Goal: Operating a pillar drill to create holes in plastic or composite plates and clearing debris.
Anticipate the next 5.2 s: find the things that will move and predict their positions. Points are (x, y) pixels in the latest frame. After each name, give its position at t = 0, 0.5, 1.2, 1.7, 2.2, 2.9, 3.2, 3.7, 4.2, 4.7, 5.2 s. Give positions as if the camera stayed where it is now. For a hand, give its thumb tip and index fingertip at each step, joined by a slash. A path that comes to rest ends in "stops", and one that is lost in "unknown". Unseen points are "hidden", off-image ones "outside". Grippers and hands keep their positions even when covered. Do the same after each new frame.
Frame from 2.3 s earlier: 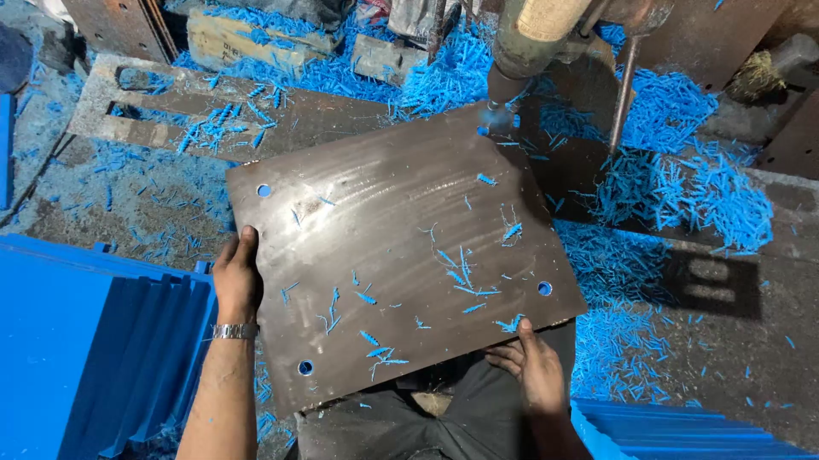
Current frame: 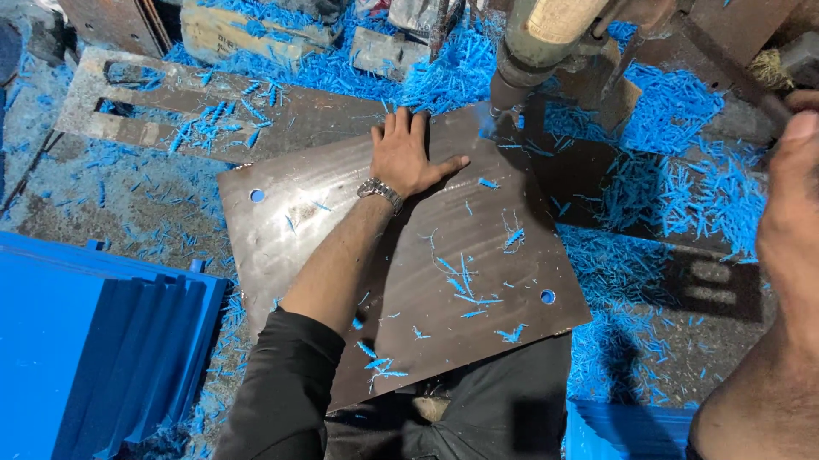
drill press feed handle with black knob: (736, 74) (700, 122) (678, 128) (670, 128) (655, 125) (638, 121) (634, 123) (633, 122) (620, 117) (620, 119) (615, 110)
right hand: (807, 123)/(793, 108) (707, 192)/(727, 173) (672, 203)/(694, 187) (661, 205)/(677, 191) (643, 201)/(664, 188) (623, 198)/(638, 186) (614, 196)/(626, 187) (608, 195)/(624, 186) (587, 186)/(607, 183) (583, 186)/(607, 182) (574, 174)/(607, 171)

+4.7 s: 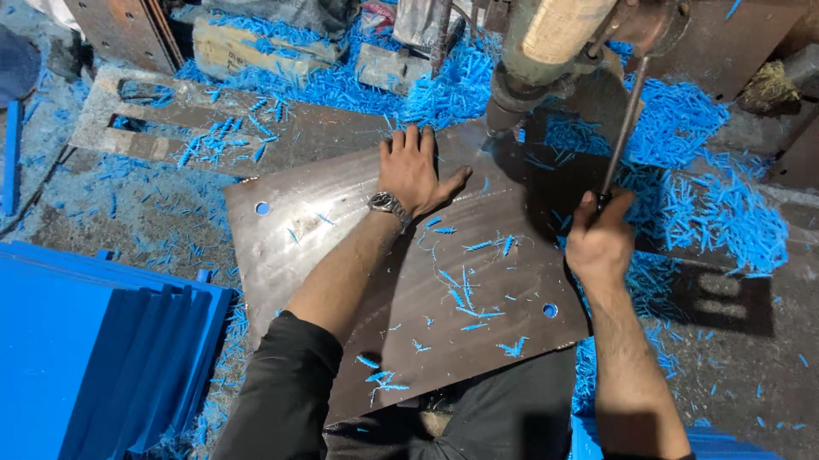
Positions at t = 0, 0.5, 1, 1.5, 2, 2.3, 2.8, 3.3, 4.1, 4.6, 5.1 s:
drill press feed handle with black knob: (623, 133) (619, 124) (611, 117) (604, 105) (601, 100) (600, 96) (597, 89) (595, 79) (597, 70) (601, 60) (609, 58)
right hand: (586, 200)/(609, 196) (577, 187)/(610, 185) (571, 172)/(604, 167) (565, 155)/(587, 154) (566, 139)/(585, 135) (562, 131)/(582, 129) (564, 116)/(594, 106) (569, 94)/(603, 86) (575, 88)/(605, 65) (566, 67)/(580, 59) (584, 50)/(585, 49)

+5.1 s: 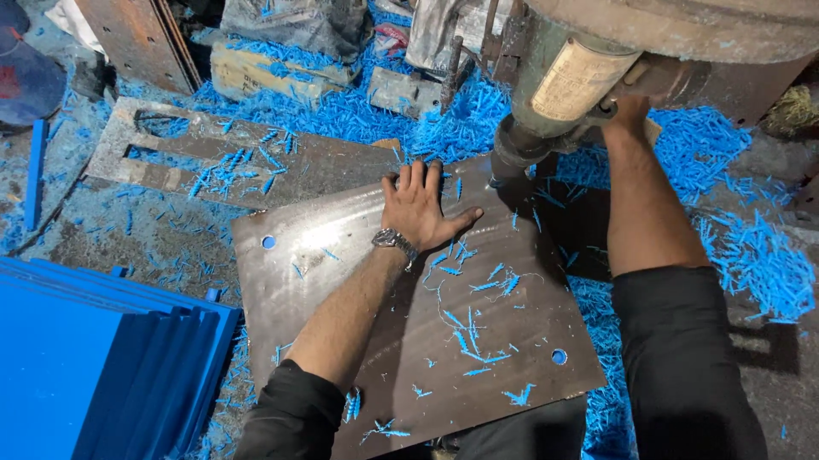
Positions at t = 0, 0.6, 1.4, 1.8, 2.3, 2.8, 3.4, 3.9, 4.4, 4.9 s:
brown rectangular plate with corner holes: (415, 313) (417, 318) (415, 318) (419, 319) (414, 349) (407, 360) (405, 365) (401, 327) (343, 335) (344, 334)
drill press feed handle with black knob: (635, 87) hidden hidden (651, 158) stops
left hand: (481, 213)/(436, 163) (478, 218)/(437, 168) (481, 216)/(434, 167) (488, 222)/(441, 174) (493, 261)/(454, 208) outside/(380, 401) outside/(275, 437) (241, 334)/(210, 310) (225, 318)/(203, 316) (226, 317)/(209, 313)
right hand: (609, 80)/(610, 78) (609, 74)/(603, 67) (591, 192)/(599, 188) outside/(813, 109) (567, 250)/(573, 243) (525, 228)/(535, 202) (550, 262)/(564, 242) (574, 335)/(600, 333) (510, 346)/(520, 343) (491, 239)/(492, 216)

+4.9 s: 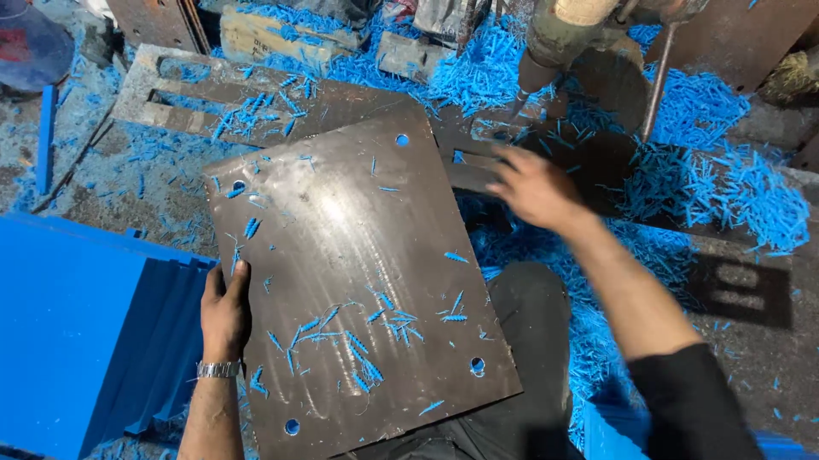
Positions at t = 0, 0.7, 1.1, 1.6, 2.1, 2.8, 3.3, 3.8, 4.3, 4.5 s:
brown rectangular plate with corner holes: (354, 281) (354, 283) (355, 282) (370, 289) (411, 281) (434, 261) (433, 262) stops
left hand: (245, 260)/(228, 261) (247, 249)/(228, 249) (250, 246)/(228, 247) (262, 254)/(255, 244) (298, 248)/(295, 233) (325, 225)/(315, 212) (321, 229)/(314, 216) (320, 235)/(312, 220) stops
right hand: (493, 188)/(494, 167) (495, 166)/(507, 137) (548, 150)/(562, 133) (533, 383)/(519, 367) (549, 417)/(538, 389) (558, 405)/(561, 352) (559, 407)/(561, 354) stops

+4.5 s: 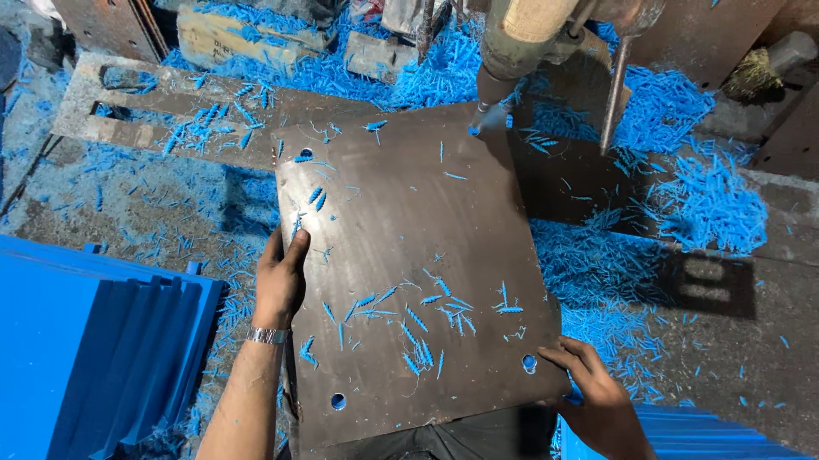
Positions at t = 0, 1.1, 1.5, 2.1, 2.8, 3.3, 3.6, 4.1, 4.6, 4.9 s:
drill press feed handle with black knob: (614, 95) (614, 95) (614, 95) (728, 14) (654, 104) (657, 110) (652, 108) (647, 107) (632, 108) (627, 111)
left hand: (301, 237)/(291, 225) (311, 238)/(279, 222) (447, 157)/(417, 108) (454, 147)/(416, 100) (460, 150)/(424, 101) (464, 148)/(428, 100) (464, 148)/(429, 101) (463, 147)/(426, 100) (459, 147)/(422, 101) (459, 153)/(424, 107)

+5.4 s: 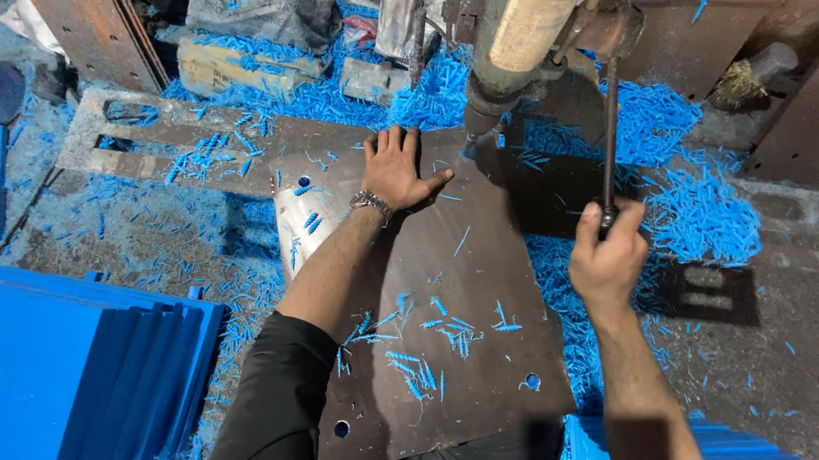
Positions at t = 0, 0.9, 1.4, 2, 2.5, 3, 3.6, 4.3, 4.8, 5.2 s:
brown rectangular plate with corner holes: (412, 291) (414, 292) (414, 292) (416, 295) (417, 293) (415, 296) (415, 294) (410, 293) (394, 285) (398, 281)
drill press feed handle with black knob: (610, 141) (606, 143) (600, 141) (594, 139) (593, 133) (584, 130) (585, 117) (571, 114) (550, 119) (551, 120)
right hand: (596, 208)/(609, 205) (585, 210)/(604, 206) (572, 200)/(592, 201) (564, 197)/(585, 194) (562, 191)/(585, 187) (553, 174)/(581, 170) (549, 160)/(573, 156) (542, 147)/(564, 146) (530, 150)/(552, 150) (528, 144)/(551, 143)

